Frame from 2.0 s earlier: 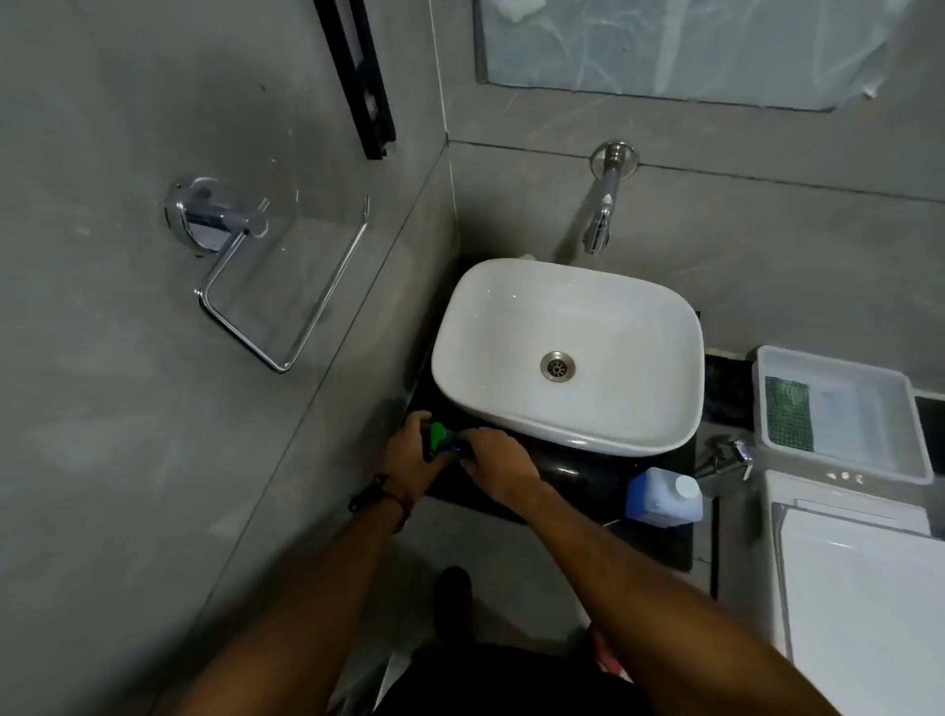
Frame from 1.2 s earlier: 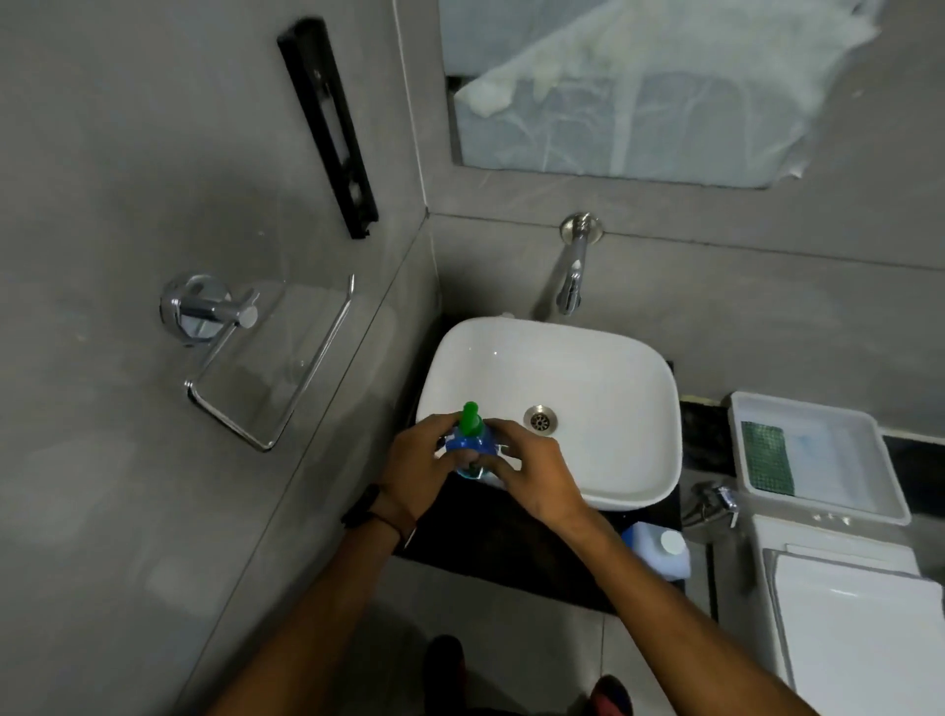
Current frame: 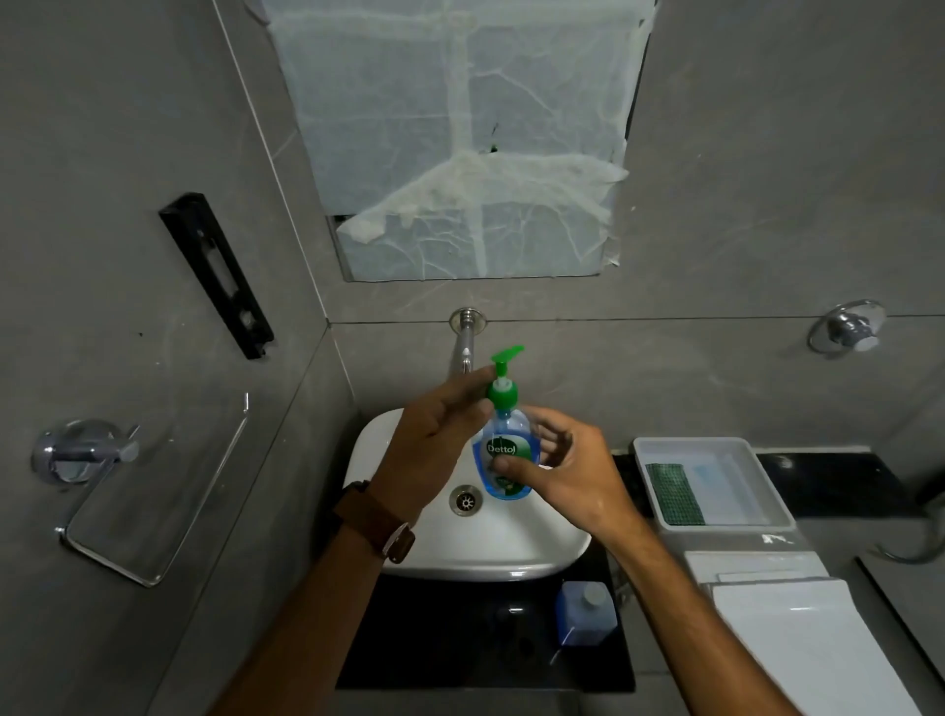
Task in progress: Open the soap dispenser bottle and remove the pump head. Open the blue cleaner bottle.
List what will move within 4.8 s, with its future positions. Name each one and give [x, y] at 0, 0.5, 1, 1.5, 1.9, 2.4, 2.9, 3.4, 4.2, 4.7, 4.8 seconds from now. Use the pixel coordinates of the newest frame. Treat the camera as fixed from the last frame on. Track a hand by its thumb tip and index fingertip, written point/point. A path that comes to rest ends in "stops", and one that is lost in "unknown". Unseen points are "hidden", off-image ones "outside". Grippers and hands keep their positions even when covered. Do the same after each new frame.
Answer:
clear Dettol soap bottle: [506, 456] [512, 464] [512, 468] [501, 505] [486, 546] [492, 571] [505, 577] [448, 594] [367, 615] stops
green pump head with tube: [503, 381] [506, 388] [450, 357] [375, 522] [397, 592] [417, 590] [427, 591] stops
left hand: [485, 404]/[498, 370] [491, 411]/[505, 374] [467, 384]/[461, 359] [391, 521]/[391, 520] [412, 592]/[407, 594] [439, 583]/[438, 600] [448, 585]/[442, 606] [397, 620]/[402, 623] [331, 670]/[336, 662] [377, 644]/[353, 628] [387, 630]/[359, 614]
right hand: [497, 465]/[507, 412] [502, 472]/[512, 416] [500, 484]/[511, 429] [495, 528]/[511, 475] [486, 577]/[502, 535] [501, 618]/[515, 572] [516, 630]/[527, 581] [456, 636]/[460, 590] [374, 651]/[377, 614] [423, 646]/[420, 603] [431, 644]/[428, 607]

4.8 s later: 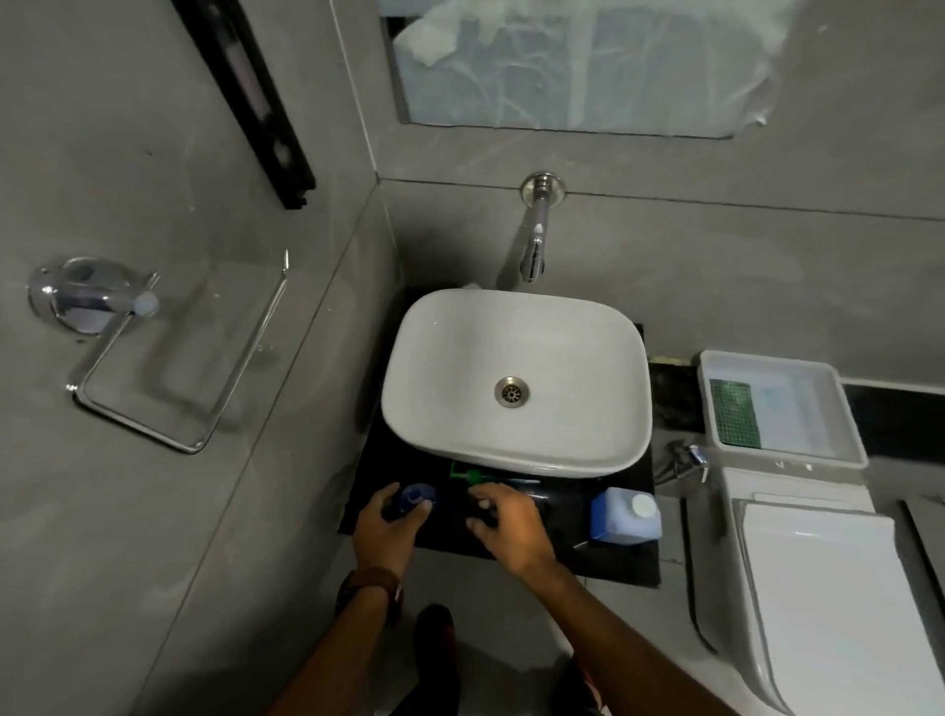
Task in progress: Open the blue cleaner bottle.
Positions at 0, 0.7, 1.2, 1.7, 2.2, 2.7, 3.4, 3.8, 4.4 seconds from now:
square blue cleaner bottle: [625, 518] [625, 518] [630, 519] [622, 518] [647, 499] [638, 489] [635, 490] [654, 457] [651, 420]
small white bottle cap: [644, 505] [644, 505] [642, 506] [627, 496] [661, 471] [658, 463] [655, 455] [683, 400] [685, 342]
left hand: [429, 505]/[401, 485] [423, 501]/[404, 479] [443, 505]/[412, 476] [600, 502]/[597, 480] [658, 477]/[646, 443] [657, 483]/[661, 443] [660, 474]/[661, 425] [668, 414]/[679, 374] [677, 361]/[704, 306]
right hand: [470, 523]/[469, 490] [494, 530]/[494, 501] [621, 558]/[637, 489] [609, 549]/[631, 501] [629, 525]/[657, 464] [621, 515]/[649, 459] [622, 516]/[644, 454] [638, 479]/[662, 412] [637, 438]/[658, 366]

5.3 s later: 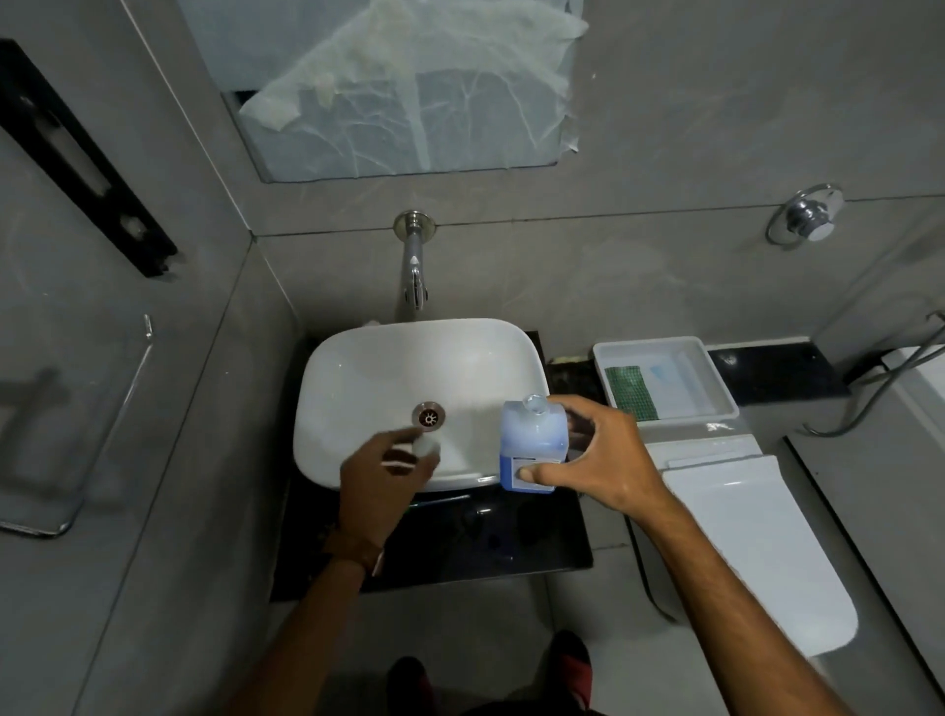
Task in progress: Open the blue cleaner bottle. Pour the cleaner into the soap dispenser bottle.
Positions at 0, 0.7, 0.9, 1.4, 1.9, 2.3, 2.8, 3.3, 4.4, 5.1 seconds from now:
clear Dettol soap bottle: [344, 539] [344, 539] [344, 539] [344, 539] [344, 539] [339, 540] [340, 530] [416, 435] [443, 418] [443, 421]
square blue cleaner bottle: [533, 444] [563, 479] [563, 481] [523, 489] [532, 509] [534, 508] [534, 506] [529, 391] [523, 335] [527, 328]
small white bottle cap: [425, 446] [420, 520] stops
left hand: [438, 457]/[420, 434] [435, 528]/[423, 517] [438, 530]/[417, 512] [409, 567]/[390, 582] [341, 576]/[317, 538] [347, 572]/[341, 519] [362, 552]/[345, 519] [427, 445]/[416, 397] [450, 421]/[442, 373] [450, 423]/[440, 379]
right hand: [524, 475]/[536, 406] [556, 516]/[566, 449] [553, 518]/[567, 449] [521, 529]/[523, 469] [532, 545]/[536, 498] [536, 550]/[537, 487] [531, 544]/[535, 494] [528, 436]/[537, 369] [530, 367]/[530, 292] [533, 366]/[535, 287]

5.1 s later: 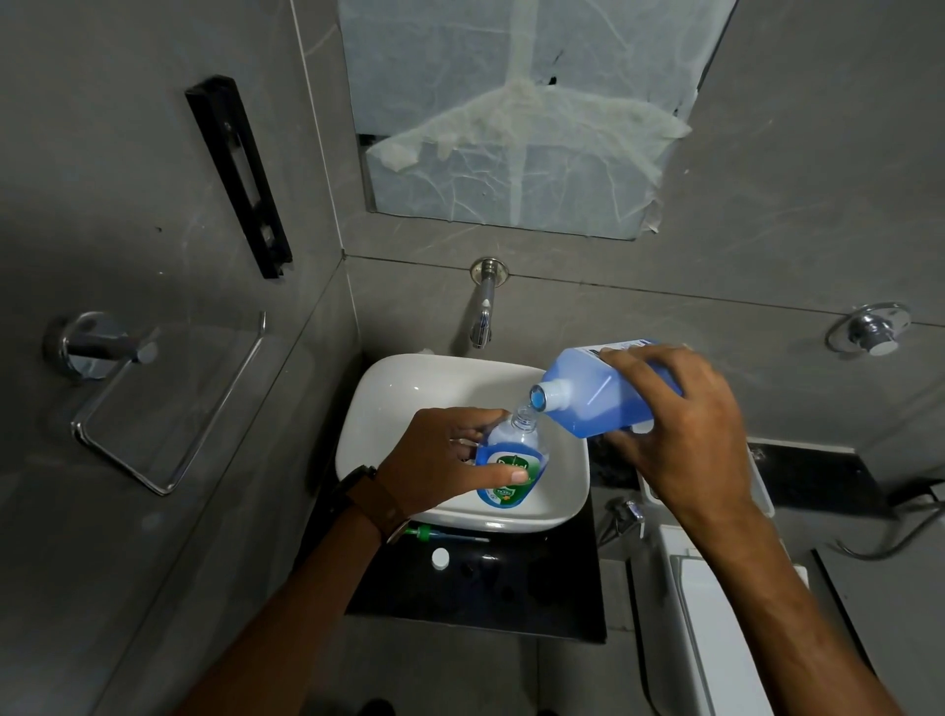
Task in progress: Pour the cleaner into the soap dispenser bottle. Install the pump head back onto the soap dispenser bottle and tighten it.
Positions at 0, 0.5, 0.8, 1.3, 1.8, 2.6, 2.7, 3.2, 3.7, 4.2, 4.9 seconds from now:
clear Dettol soap bottle: [509, 461] [509, 461] [508, 459] [507, 460] [506, 461] [505, 459] [506, 459] [505, 459] [506, 458] [466, 479] [382, 552]
square blue cleaner bottle: [602, 390] [603, 387] [604, 384] [605, 380] [607, 379] [612, 374] [612, 374] [612, 374] [591, 398] [573, 459] [560, 563]
left hand: [515, 464]/[509, 420] [515, 463]/[510, 418] [516, 462]/[511, 417] [513, 461]/[506, 418] [513, 464]/[509, 422] [513, 463]/[512, 420] [513, 465]/[512, 420] [511, 467]/[510, 422] [510, 468]/[510, 419] [472, 501]/[468, 448] [387, 583]/[393, 530]
right hand: [600, 426]/[618, 354] [603, 420]/[619, 351] [605, 416]/[621, 350] [607, 410]/[623, 345] [610, 410]/[625, 345] [619, 404]/[627, 341] [617, 405]/[628, 342] [617, 404]/[628, 342] [592, 430]/[607, 361] [556, 490]/[584, 436] [560, 604]/[565, 550]

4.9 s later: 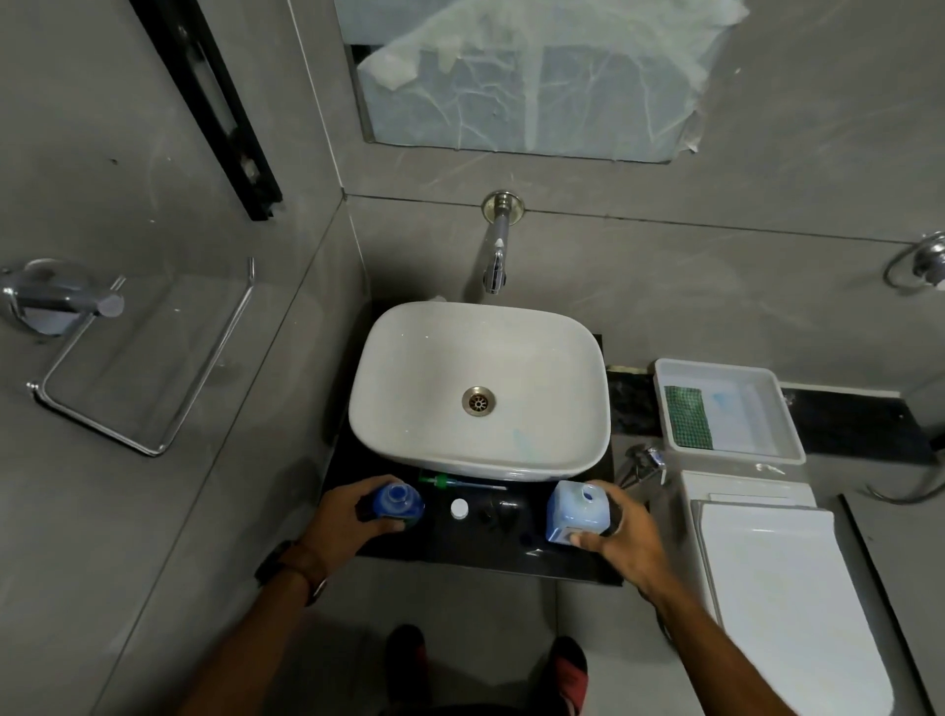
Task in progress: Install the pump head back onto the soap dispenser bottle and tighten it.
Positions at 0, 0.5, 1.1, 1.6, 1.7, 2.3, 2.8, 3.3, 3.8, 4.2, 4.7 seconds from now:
clear Dettol soap bottle: [396, 503] [392, 500] [391, 505] [391, 504] [394, 503] [403, 506] [471, 523] [496, 523] [483, 501] [501, 462] [514, 454]
green pump head with tube: [439, 481] [439, 481] [439, 481] [439, 481] [439, 481] [439, 481] [441, 482] [432, 493] [387, 485] [398, 448] [425, 452]
left hand: [403, 532]/[406, 482] [400, 527]/[402, 480] [397, 528]/[404, 482] [399, 525]/[397, 485] [398, 523]/[399, 484] [365, 517]/[382, 484] [429, 507]/[440, 479] [437, 504]/[431, 487] [397, 507]/[387, 478] [422, 473]/[404, 435] [446, 473]/[430, 434]
right hand: [578, 552]/[583, 500] [571, 553]/[583, 503] [548, 616]/[567, 599] [417, 545]/[419, 497] [399, 533]/[404, 483] [399, 527]/[400, 493] [465, 540]/[473, 508] [489, 541]/[499, 506] [474, 523]/[481, 481] [488, 482]/[503, 442] [499, 473]/[515, 433]

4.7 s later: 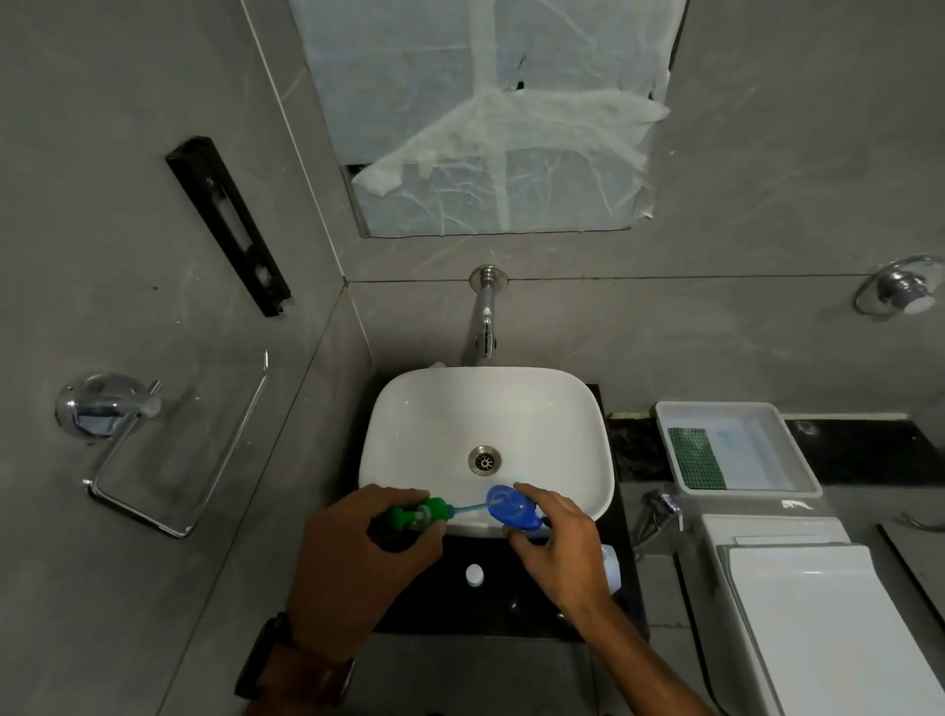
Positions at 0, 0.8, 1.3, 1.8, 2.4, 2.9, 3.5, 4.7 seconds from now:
clear Dettol soap bottle: [515, 509] [498, 519] [489, 506] [493, 501] [480, 503] [468, 505] stops
green pump head with tube: [425, 514] [462, 497] [479, 469] [485, 469] [467, 463] [460, 462] [459, 464] [446, 470]
left hand: [445, 532]/[428, 496] [486, 506]/[469, 487] [493, 501]/[474, 459] [499, 489]/[485, 448] [489, 486]/[470, 448] [467, 485]/[451, 455] [460, 478]/[452, 455] [466, 470]/[459, 446]
right hand: [503, 530]/[515, 488] [481, 537]/[489, 487] [480, 522]/[488, 479] [483, 515]/[490, 478] [472, 516]/[475, 478] [457, 520]/[463, 478] stops

